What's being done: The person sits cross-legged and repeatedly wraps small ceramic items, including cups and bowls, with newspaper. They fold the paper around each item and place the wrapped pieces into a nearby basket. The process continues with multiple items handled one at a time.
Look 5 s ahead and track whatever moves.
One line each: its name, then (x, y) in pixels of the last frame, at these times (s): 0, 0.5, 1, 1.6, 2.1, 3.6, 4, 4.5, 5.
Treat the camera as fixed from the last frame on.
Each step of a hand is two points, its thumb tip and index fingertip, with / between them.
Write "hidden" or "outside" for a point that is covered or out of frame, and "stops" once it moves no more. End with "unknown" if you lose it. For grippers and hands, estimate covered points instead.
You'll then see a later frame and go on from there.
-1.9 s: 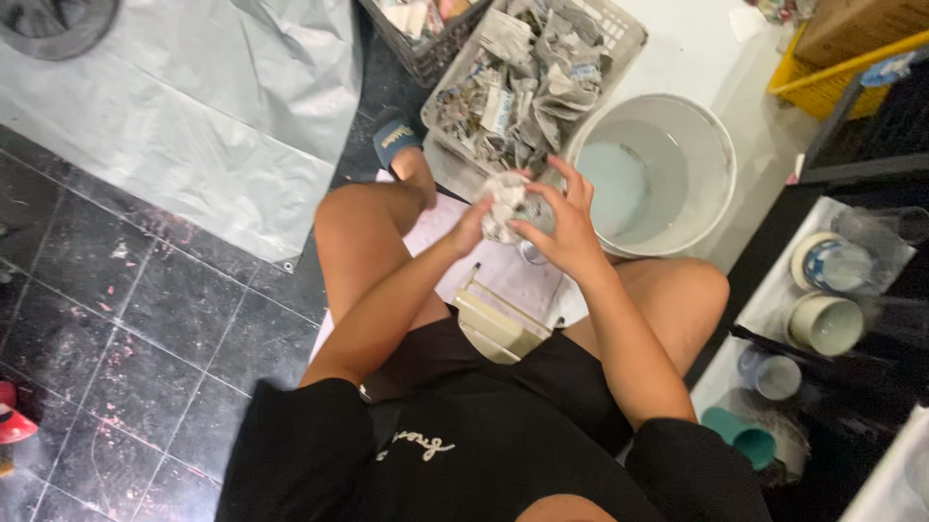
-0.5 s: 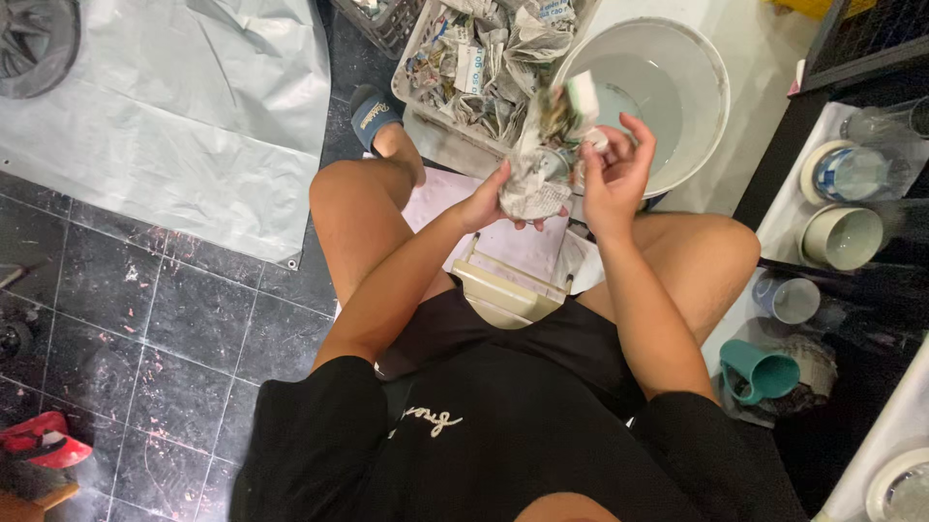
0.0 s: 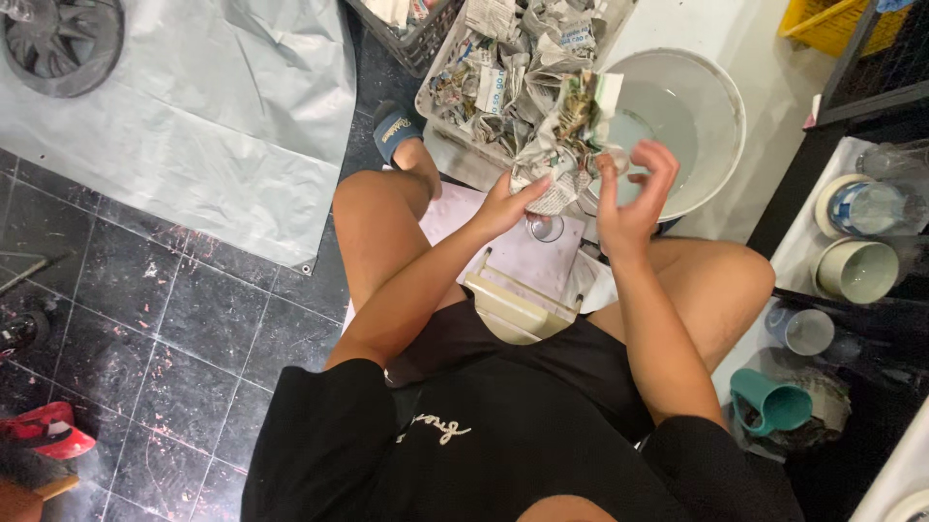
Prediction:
colour-printed newspaper sheet: (566, 149) (570, 176) (578, 181) (597, 171) (640, 198) (653, 218) (663, 216) (591, 126) (585, 141)
small white dish with dark rim: hidden hidden hidden (660, 180) (801, 331) (798, 306) stops
left hand: (545, 180)/(550, 179) (551, 189)/(555, 177) (542, 181)/(546, 155) (552, 162)/(558, 155) (594, 168)/(597, 157) (602, 185)/(609, 180) (603, 180)/(615, 168) (544, 129)/(534, 99) (514, 109)/(507, 104)
right hand: (610, 170)/(637, 152) (585, 181)/(586, 179) (582, 194)/(591, 197) (676, 198)/(678, 195) (789, 348)/(789, 348) (770, 319)/(791, 328) (695, 264)/(741, 238) (597, 137)/(602, 127) (622, 124)/(610, 117)

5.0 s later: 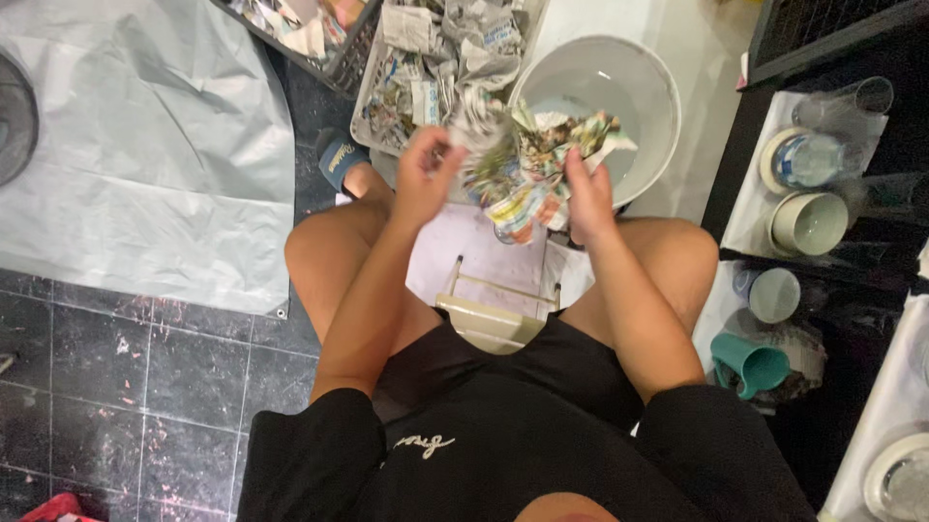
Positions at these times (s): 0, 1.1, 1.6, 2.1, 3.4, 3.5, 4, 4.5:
colour-printed newspaper sheet: (540, 171) (476, 187) (519, 166) (511, 174) (514, 169) (515, 171) (512, 185) (503, 197)
left hand: (461, 153)/(453, 149) (468, 164)/(476, 170) (466, 156)/(468, 156) (452, 167)/(466, 150) (499, 221)/(482, 153) (497, 183)/(491, 165) (490, 179)/(482, 151) (479, 181)/(478, 172)
right hand: (573, 150)/(560, 143) (501, 187)/(489, 192) (584, 153)/(591, 145) (591, 175)/(576, 166) (511, 180)/(522, 157) (514, 180)/(524, 156) (539, 169)/(540, 157) (544, 171)/(541, 158)

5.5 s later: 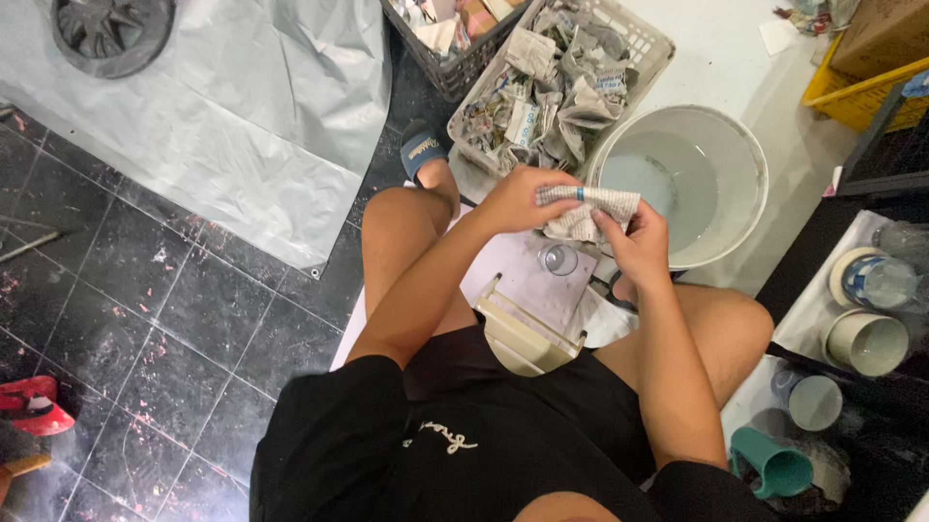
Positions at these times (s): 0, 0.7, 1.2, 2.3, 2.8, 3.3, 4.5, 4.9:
colour-printed newspaper sheet: (588, 210) (585, 192) (588, 201) (605, 225) (587, 205) (579, 218) (596, 226) (615, 142)
left hand: (573, 210)/(578, 192) (566, 194)/(566, 165) (566, 202)/(569, 183) (592, 235)/(601, 208) (572, 211)/(574, 189) (558, 207)/(578, 210) (570, 217)/(598, 213) (512, 220)/(514, 203)
right hand: (599, 218)/(603, 206) (603, 211)/(603, 201) (615, 204)/(621, 190) (619, 225)/(647, 179) (585, 216)/(584, 207) (614, 205)/(591, 196) (597, 225)/(598, 200) (628, 160)/(632, 146)

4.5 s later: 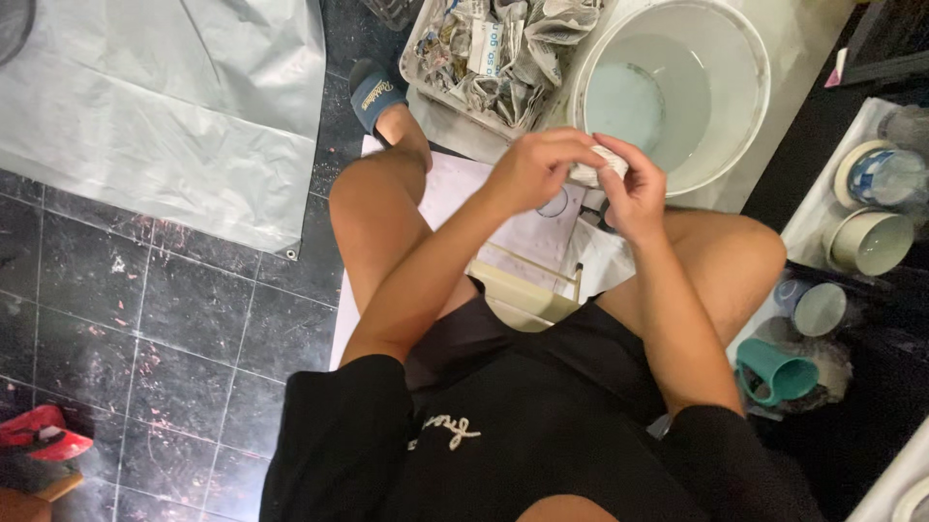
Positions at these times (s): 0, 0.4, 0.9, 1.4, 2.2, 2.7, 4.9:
colour-printed newspaper sheet: (598, 165) (616, 60) (576, 121) (547, 164) (540, 163) (573, 90) (585, 33)
left hand: (566, 157)/(600, 151) (499, 167)/(499, 145) (564, 220)/(556, 216) (521, 224)/(512, 217) (504, 209)/(507, 189) (514, 120)/(509, 109) (719, 312)/(770, 311)
right hand: (598, 162)/(598, 131) (632, 80)/(637, 60) (573, 144)/(586, 105) (594, 228)/(581, 201) (567, 231)/(559, 206) (563, 248)/(553, 220) unknown

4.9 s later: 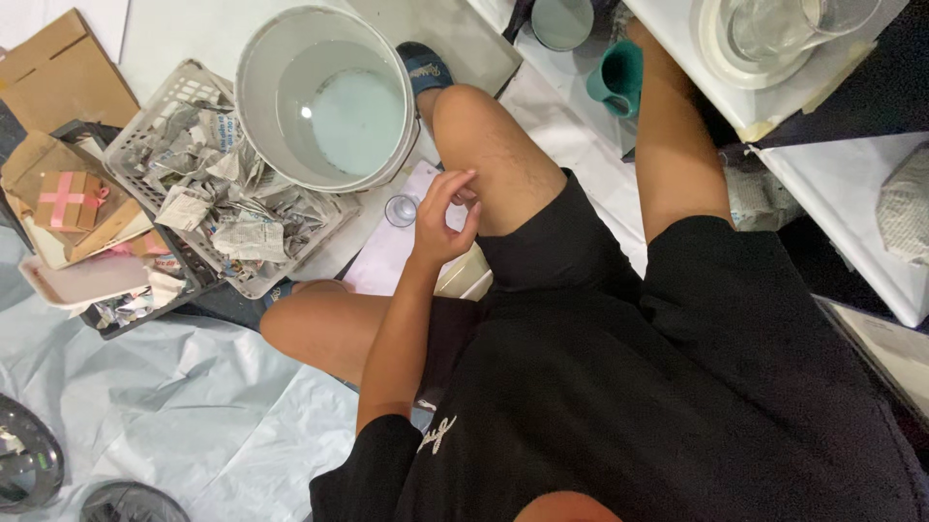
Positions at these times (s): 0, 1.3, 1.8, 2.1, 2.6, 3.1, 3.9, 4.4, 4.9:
newspaper sheet with blue lettering: hidden hidden (487, 155) (421, 224) (350, 234) (363, 193) (427, 165) stops
clear glass with blue pattern: hidden hidden hidden hidden (370, 204) (392, 218) hidden hidden hidden
left hand: (474, 204)/(470, 172) (462, 201)/(462, 178) (422, 194)/(432, 176) (401, 240)/(419, 196) (346, 238)/(377, 206) (361, 214)/(379, 196) (411, 168)/(410, 153) (416, 180)/(408, 159) (417, 181)/(404, 154)

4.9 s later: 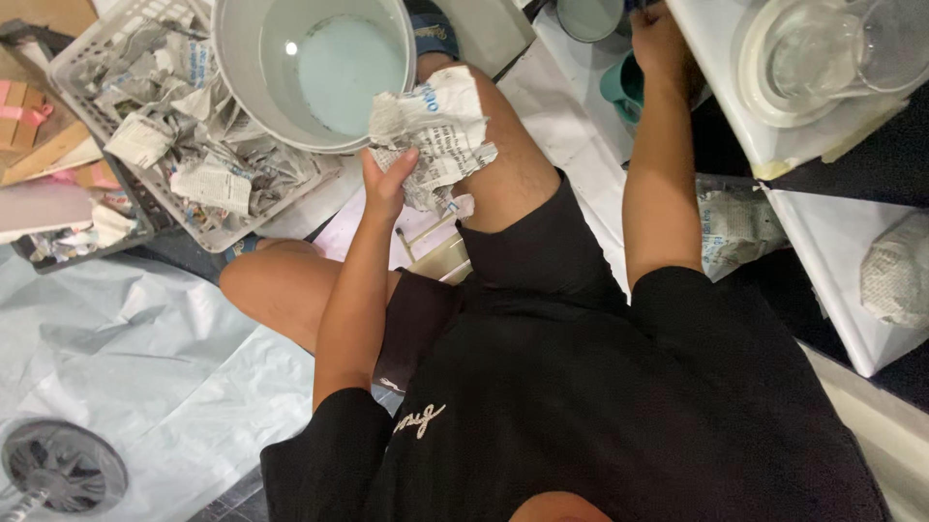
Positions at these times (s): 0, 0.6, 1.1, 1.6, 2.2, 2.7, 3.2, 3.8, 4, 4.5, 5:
newspaper sheet with blue lettering: (433, 136) (395, 131) (381, 129) (331, 187) (322, 155) (313, 160) (306, 162) (295, 150) (308, 157) (309, 182) (305, 177)
left hand: (412, 155)/(401, 122) (378, 151)/(368, 126) (373, 165)/(362, 147) (327, 209)/(294, 190) (302, 212)/(277, 187) (274, 206)/(269, 189) (271, 206)/(254, 197) (257, 198)/(242, 199) (264, 205)/(194, 203) (297, 196)/(285, 195) (305, 190)/(295, 167)
right hand: (635, 11)/(647, 13) (666, 16)/outside (395, 135)/(370, 63) (314, 136)/(301, 132) (312, 76)/(310, 61) (312, 100)/(299, 90) (310, 95)/(297, 85) (300, 71)/(293, 56) (307, 113)/(289, 95) (322, 166)/(305, 144) (326, 173)/(295, 180)

